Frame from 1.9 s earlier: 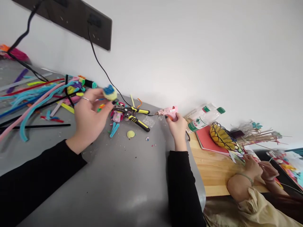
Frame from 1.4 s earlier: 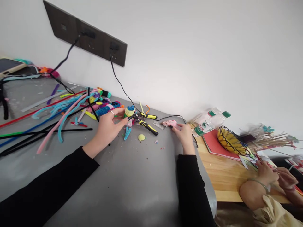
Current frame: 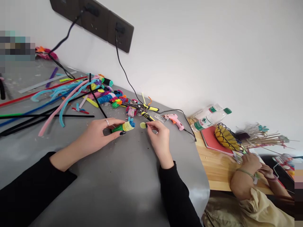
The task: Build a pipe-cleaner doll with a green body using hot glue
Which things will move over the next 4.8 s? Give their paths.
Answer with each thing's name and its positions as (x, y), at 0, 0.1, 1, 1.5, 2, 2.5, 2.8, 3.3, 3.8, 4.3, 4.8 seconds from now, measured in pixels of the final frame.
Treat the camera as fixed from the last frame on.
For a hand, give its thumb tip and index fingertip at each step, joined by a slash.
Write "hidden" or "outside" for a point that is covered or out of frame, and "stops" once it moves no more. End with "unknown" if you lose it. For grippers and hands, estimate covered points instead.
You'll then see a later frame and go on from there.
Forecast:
green and yellow pipe-cleaner doll: (123, 127) (125, 131) (127, 130) stops
small yellow pipe-cleaner disc: (143, 125) (143, 124) (134, 126) (136, 127) (136, 127) (136, 129) (135, 128) (135, 130) (137, 128) (135, 130) (134, 130)
left hand: (122, 131)/(126, 124) (125, 133)/(128, 127) (128, 134)/(130, 129) (126, 135)/(131, 129) (126, 135)/(130, 130) (126, 136)/(131, 131) stops
right hand: (149, 126)/(145, 125) (149, 125)/(145, 124) (140, 129)/(136, 129) (139, 127)/(134, 124) (139, 127)/(134, 122) (139, 127)/(133, 125) (137, 128)/(132, 125) (136, 129)/(132, 127) (141, 126)/(134, 123) (137, 128)/(132, 125) (135, 129)/(132, 127)

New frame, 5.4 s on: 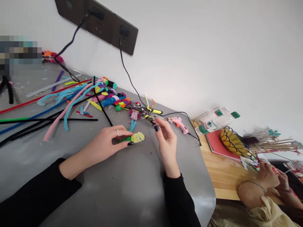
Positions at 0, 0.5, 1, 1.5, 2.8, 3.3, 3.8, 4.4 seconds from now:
pink hot glue gun: (178, 122) (178, 122) (178, 122) (176, 122) (162, 119) (161, 122) (161, 123) (158, 127)
long translucent glue stick: (48, 87) (48, 87) (43, 72) (29, 36) (157, 62) (160, 67) (166, 73) (172, 81)
left hand: (133, 140)/(135, 137) (84, 100)/(88, 99) (42, 87)/(28, 89) outside (162, 67)/(175, 47) (169, 66)/(177, 59) unknown
right hand: (155, 126)/(153, 120) (175, 122)/(173, 120) (174, 124)/(174, 121) (182, 126)/(184, 125) (173, 119)/(169, 127) (171, 121)/(167, 128) (173, 123)/(166, 127) (172, 128)/(167, 136)

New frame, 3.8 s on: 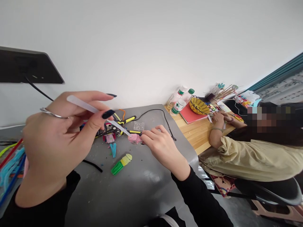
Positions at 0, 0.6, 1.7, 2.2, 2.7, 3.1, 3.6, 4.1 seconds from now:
pink hot glue gun: (136, 138) (136, 141) (139, 150) (148, 154) (153, 150) (151, 148) (145, 146) (139, 145)
long translucent glue stick: (108, 119) (118, 123) (155, 114) (171, 123) (203, 138) (192, 129) (181, 125) (174, 122)
right hand: (144, 136)/(141, 141) (147, 137)/(145, 146) (143, 153)/(140, 146) (144, 158)/(146, 153) (157, 154)/(157, 154) (157, 155)/(157, 154) (150, 151)/(152, 152) (149, 151)/(147, 151)

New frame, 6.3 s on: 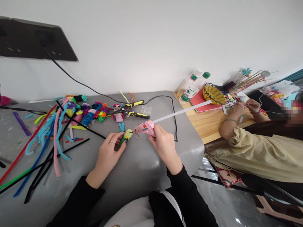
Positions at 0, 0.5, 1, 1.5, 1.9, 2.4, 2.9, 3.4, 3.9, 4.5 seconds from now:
pink hot glue gun: (146, 128) (147, 128) (155, 127) (162, 126) (160, 127) (156, 127) (150, 128) (150, 128) (150, 128) (146, 129)
long translucent glue stick: (182, 112) (183, 114) (194, 115) (199, 120) (197, 120) (192, 119) (186, 117) stops
right hand: (156, 134)/(152, 134) (156, 135)/(153, 135) (160, 134)/(160, 135) (164, 133)/(167, 136) (163, 134)/(166, 136) (160, 134)/(162, 135) (155, 134)/(156, 136) (155, 134)/(157, 136) (155, 133)/(156, 136) (152, 135)/(151, 135)

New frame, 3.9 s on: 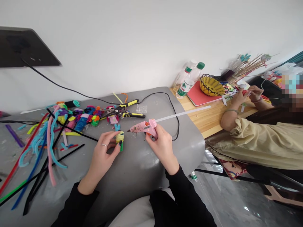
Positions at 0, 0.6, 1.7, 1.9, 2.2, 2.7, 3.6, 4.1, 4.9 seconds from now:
pink hot glue gun: (145, 127) (141, 129) (138, 131) (138, 131) (139, 131) (139, 131) (138, 132) (141, 131) (143, 130)
long translucent glue stick: (183, 113) (181, 115) (178, 117) (178, 117) (179, 117) (180, 118) (179, 118) (180, 117) (182, 116)
right hand: (150, 133)/(152, 135) (147, 135)/(147, 134) (145, 137)/(142, 133) (146, 137)/(142, 133) (147, 138)/(143, 134) (149, 138)/(144, 135) (148, 137)/(140, 130) (149, 137)/(144, 130) (149, 135)/(148, 132)

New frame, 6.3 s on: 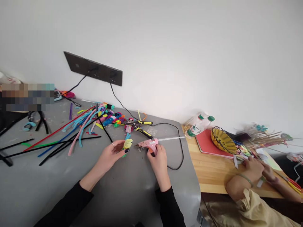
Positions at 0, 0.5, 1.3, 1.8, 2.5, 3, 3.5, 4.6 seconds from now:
pink hot glue gun: (150, 144) (149, 144) (152, 143) (150, 142) (151, 144) (151, 127) stops
long translucent glue stick: (171, 139) (166, 139) (169, 138) (168, 138) (164, 136) (164, 125) stops
black pipe cleaner: (102, 124) (102, 124) (102, 124) (102, 124) (90, 122) (93, 123) (100, 123) (138, 137)
bunch of blue and pink pipe cleaners: (82, 127) (82, 127) (82, 127) (82, 119) (78, 117) (80, 117) (92, 121) (71, 123)
left hand: (128, 150)/(126, 142) (123, 147)/(119, 139) (107, 141)/(109, 135) (85, 126)/(87, 124) (74, 122)/(78, 124) (76, 120)/(80, 122) (85, 130)/(88, 130) (115, 142)/(122, 143)
right hand: (150, 149)/(152, 150) (148, 149)/(153, 146) (162, 149)/(159, 143) (156, 143)/(158, 136) (162, 150)/(162, 147) (157, 132)/(160, 130) (99, 139)/(101, 136) (130, 138)/(128, 139)

